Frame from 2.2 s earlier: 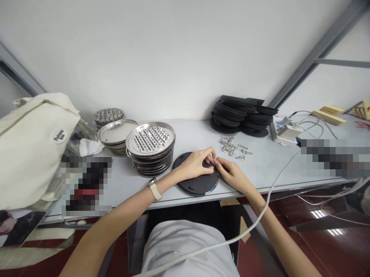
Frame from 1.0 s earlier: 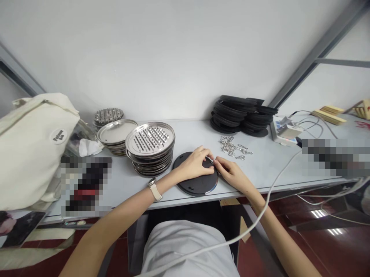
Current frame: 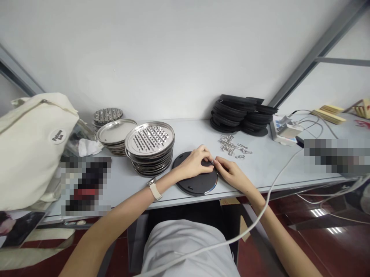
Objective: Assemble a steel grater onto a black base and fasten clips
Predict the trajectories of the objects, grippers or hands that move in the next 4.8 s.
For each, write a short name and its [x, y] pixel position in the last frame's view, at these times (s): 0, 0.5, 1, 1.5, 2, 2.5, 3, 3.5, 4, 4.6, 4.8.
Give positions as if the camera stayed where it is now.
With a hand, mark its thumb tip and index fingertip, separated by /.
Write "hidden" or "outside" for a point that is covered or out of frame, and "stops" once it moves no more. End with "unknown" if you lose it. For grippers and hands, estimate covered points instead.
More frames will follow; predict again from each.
left hand: [213, 168]/[214, 164] [212, 165]/[214, 164] [213, 170]/[214, 159] [212, 170]/[216, 159] [212, 169]/[215, 160] [211, 167]/[212, 156] [212, 169]/[215, 160] [213, 168]/[216, 161] stops

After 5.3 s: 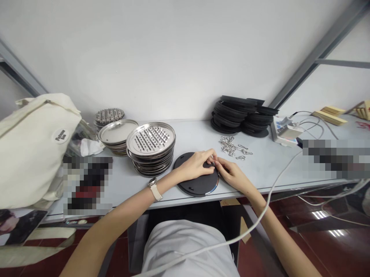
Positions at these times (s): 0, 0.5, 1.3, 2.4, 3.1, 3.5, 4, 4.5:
left hand: [213, 169]/[218, 163] [213, 170]/[218, 162] [213, 171]/[214, 160] [213, 169]/[214, 162] [214, 170]/[213, 161] [214, 169]/[210, 167] stops

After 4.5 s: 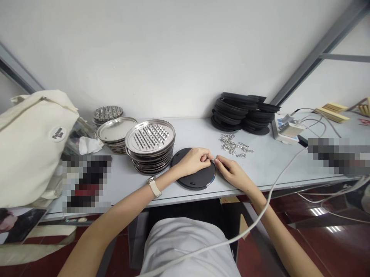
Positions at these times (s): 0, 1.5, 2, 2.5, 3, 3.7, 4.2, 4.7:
left hand: [209, 163]/[211, 163] [214, 167]/[214, 162] stops

